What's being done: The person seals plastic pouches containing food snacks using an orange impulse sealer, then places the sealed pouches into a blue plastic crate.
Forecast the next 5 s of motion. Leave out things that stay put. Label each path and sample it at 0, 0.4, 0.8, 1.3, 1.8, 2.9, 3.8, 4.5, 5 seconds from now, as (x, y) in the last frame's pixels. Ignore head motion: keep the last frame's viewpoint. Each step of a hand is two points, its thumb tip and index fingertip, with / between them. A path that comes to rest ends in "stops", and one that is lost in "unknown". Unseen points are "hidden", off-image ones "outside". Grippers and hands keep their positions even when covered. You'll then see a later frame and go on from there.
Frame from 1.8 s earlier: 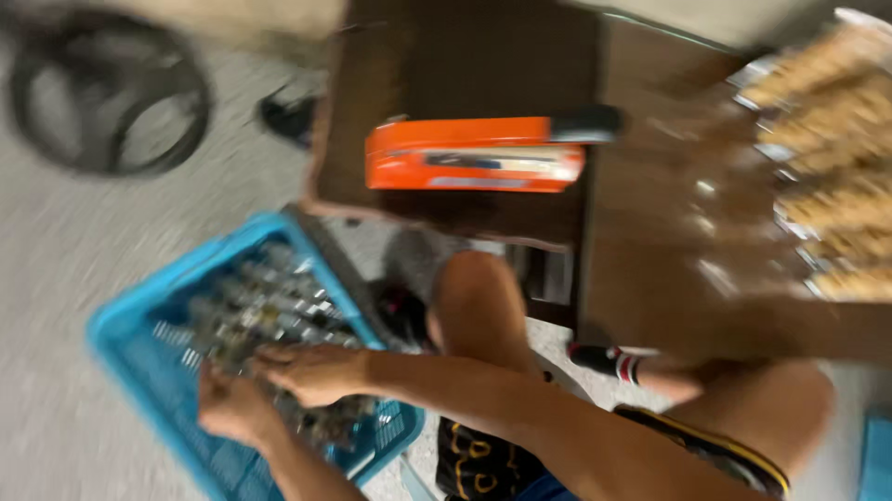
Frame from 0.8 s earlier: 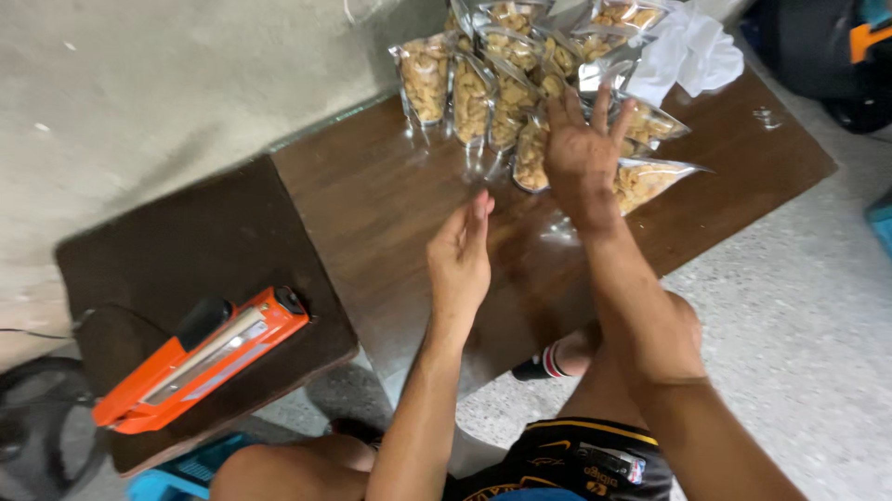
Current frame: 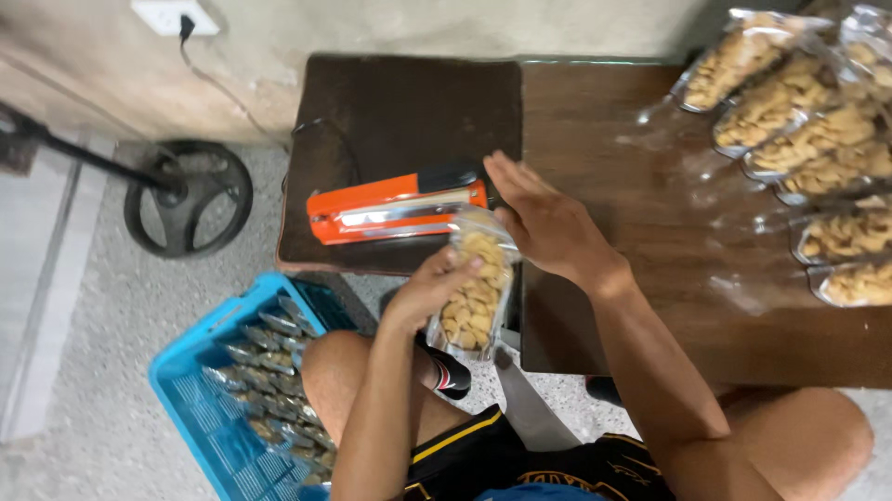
orange impulse sealer: (397, 207) (378, 216) (382, 212) (383, 210) (384, 213) (372, 224) stops
clear snack pouch: (474, 287) (402, 272) (402, 266) (402, 266) (405, 264) (309, 393) (233, 473) hidden hidden
clear snack pouch: (845, 234) (845, 234) (845, 234) (845, 234) (845, 234) (845, 234) (845, 234) (845, 234) (787, 213)
left hand: (480, 260)/(484, 255) (390, 237)/(412, 232) (389, 232)/(414, 228) (388, 231)/(409, 228) (391, 230)/(412, 226) (334, 379)/(306, 326) (239, 470)/(213, 475) (309, 320)/(319, 321) (547, 251)/(573, 260)
right hand: (500, 211)/(492, 160) (467, 203)/(442, 163) (486, 212)/(451, 170) (485, 215)/(450, 170) (485, 214)/(448, 170) (308, 380)/(288, 374) (257, 430)/(239, 420) (348, 355)/(318, 320) (878, 203)/outside

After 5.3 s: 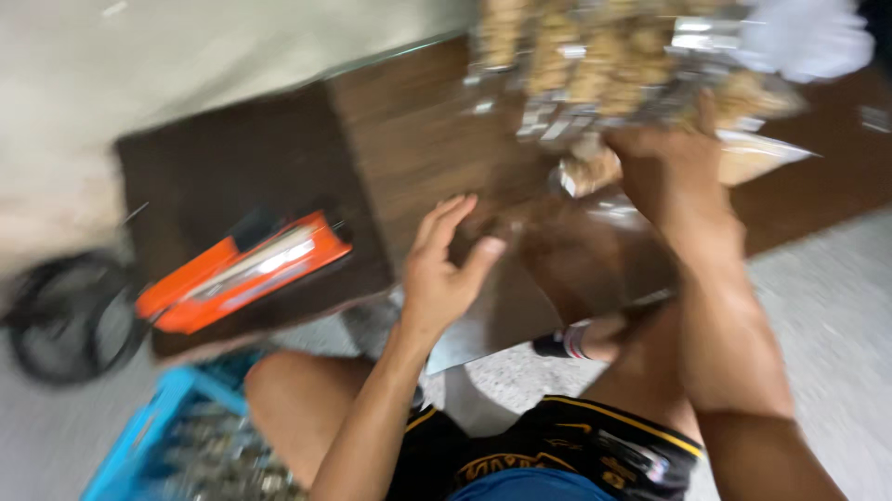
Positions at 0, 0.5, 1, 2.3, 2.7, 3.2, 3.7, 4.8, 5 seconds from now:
orange impulse sealer: (244, 273) (244, 273) (270, 257) (277, 258) (276, 250) (255, 282) stops
clear snack pouch: (594, 167) (370, 285) (317, 300) (316, 302) (341, 308) (376, 344) (288, 481) outside outside
left hand: (493, 242)/(469, 202) (354, 289)/(359, 259) (280, 289)/(310, 272) (279, 292)/(304, 274) (308, 300)/(339, 285) (339, 349)/(370, 329) outside/(195, 460) outside outside
right hand: (630, 145)/(609, 144) (370, 216)/(328, 170) (357, 217)/(303, 187) (373, 223)/(317, 191) (382, 219)/(327, 174) (370, 271)/(358, 267) (248, 493)/(226, 493) outside outside

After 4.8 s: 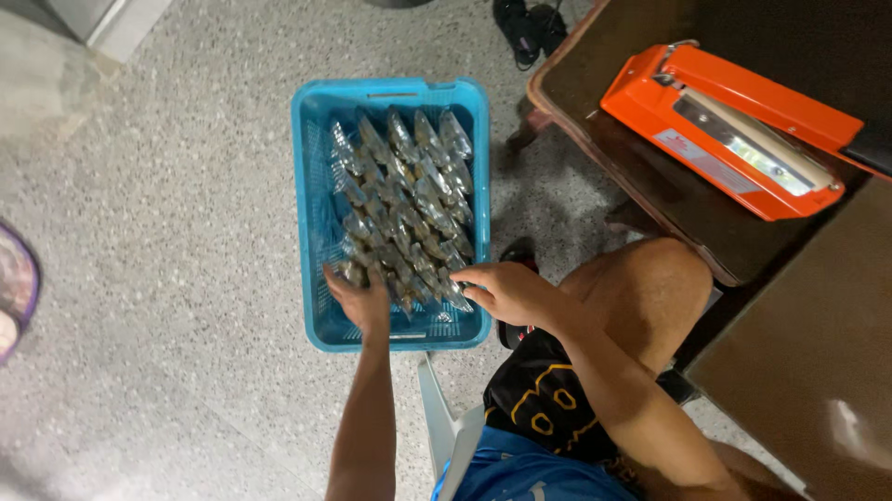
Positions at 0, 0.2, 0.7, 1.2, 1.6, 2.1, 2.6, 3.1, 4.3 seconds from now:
orange impulse sealer: (728, 132) (728, 132) (728, 132) (728, 132) (728, 132) (728, 132) (728, 132) (780, 129) (709, 125)
clear snack pouch: (351, 274) (370, 267) stops
clear snack pouch: outside outside outside outside outside outside (853, 306) (766, 210) (773, 202)
left hand: (374, 269)/(325, 267) (386, 288)/(341, 286) (415, 285)/(408, 277) (685, 264)/(688, 253) outside outside outside (789, 171)/(791, 179) (769, 165)/(764, 166)
right hand: (466, 290)/(453, 275) (480, 294)/(467, 277) (507, 293)/(491, 270) (712, 298)/(718, 257) outside outside outside outside outside

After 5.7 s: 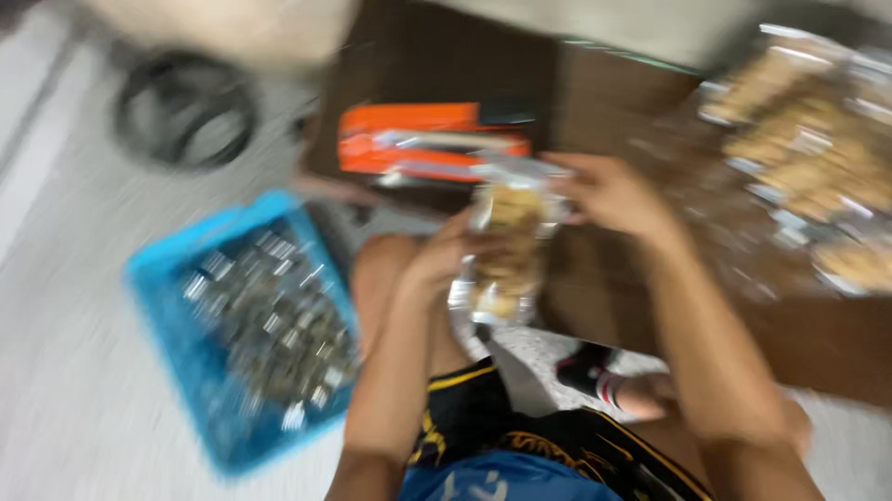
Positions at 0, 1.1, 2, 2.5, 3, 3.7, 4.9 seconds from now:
clear snack pouch: (507, 244) (130, 447) (203, 425) (221, 424) hidden hidden hidden
clear snack pouch: (853, 264) (853, 264) (853, 264) (853, 264) (853, 264) (853, 264) (829, 267)
bunch of clear snack pouches: (801, 139) (801, 139) (801, 139) (801, 139) (801, 139) (801, 139) (812, 116)
left hand: (501, 241)/(509, 206) (190, 445)/(141, 435) (236, 426)/(220, 446) (353, 328)/(321, 321) (327, 318)/(317, 324) (631, 113)/(636, 112) outside/(750, 26)
right hand: (560, 186)/(550, 163) (188, 448)/(145, 445) (229, 474)/(227, 442) (330, 332)/(321, 324) (334, 325)/(316, 307) (791, 243)/(779, 222) outside/(855, 81)

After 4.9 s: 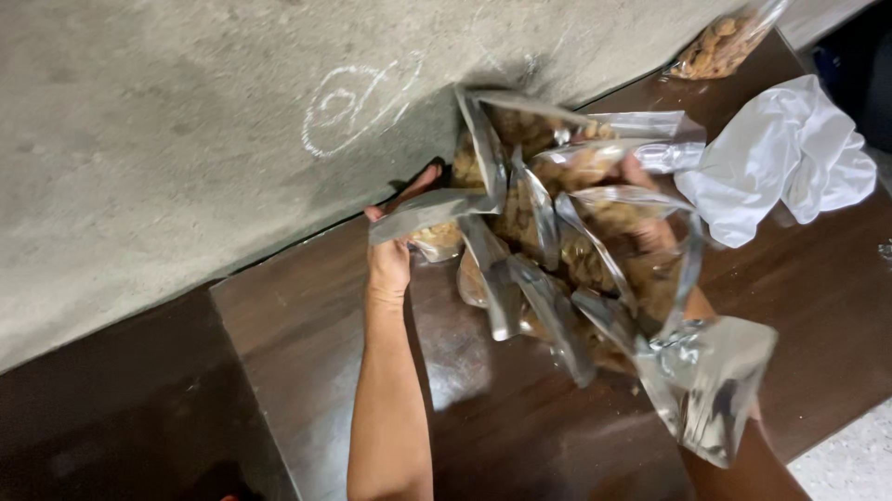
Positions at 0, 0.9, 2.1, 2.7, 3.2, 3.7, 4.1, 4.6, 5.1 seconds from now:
clear snack pouch: (708, 383) outside outside outside outside outside outside outside outside
bunch of clear snack pouches: (551, 250) (453, 452) (456, 497) stops
clear snack pouch: (475, 146) (475, 146) (500, 259) (484, 364) stops
left hand: (363, 211)/(429, 177) (273, 402)/(363, 335) outside/(292, 417) outside outside outside outside outside outside
right hand: (630, 145)/(566, 152) (507, 327)/(441, 321) (516, 279)/(500, 258) (670, 455)/(658, 388) outside outside outside outside outside

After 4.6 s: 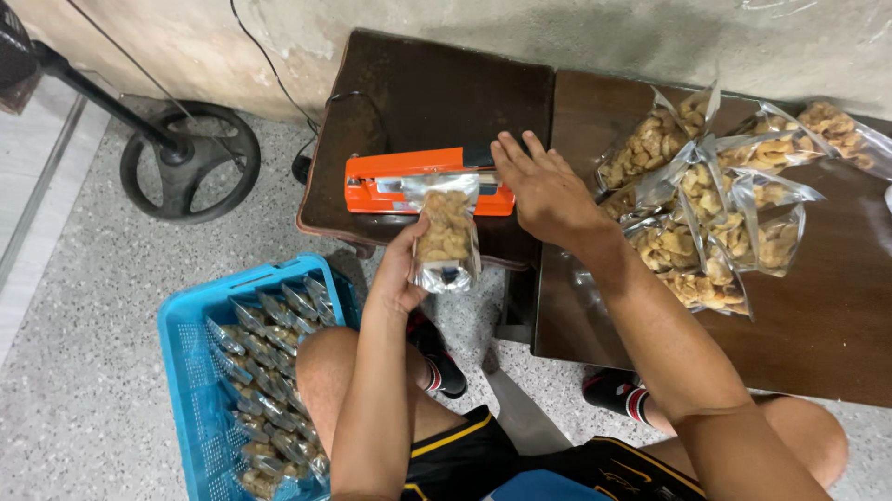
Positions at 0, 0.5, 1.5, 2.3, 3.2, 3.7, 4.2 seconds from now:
orange impulse sealer: (429, 184) (424, 186) (409, 177) (431, 179) stops
clear snack pouch: (446, 232) (442, 236) (437, 225) (462, 268) (411, 316) (237, 336) (230, 319)
left hand: (423, 219)/(453, 218) (425, 221)/(446, 212) (413, 218)/(433, 207) (438, 273)/(455, 253) (343, 304)/(405, 306) (240, 330)/(251, 316) (230, 320)/(241, 316)
right hand: (522, 186)/(500, 146) (522, 192)/(499, 157) (513, 183)/(496, 146) (555, 205)/(552, 148) (448, 247)/(442, 257) (284, 343)/(277, 318) (284, 347)/(276, 308)

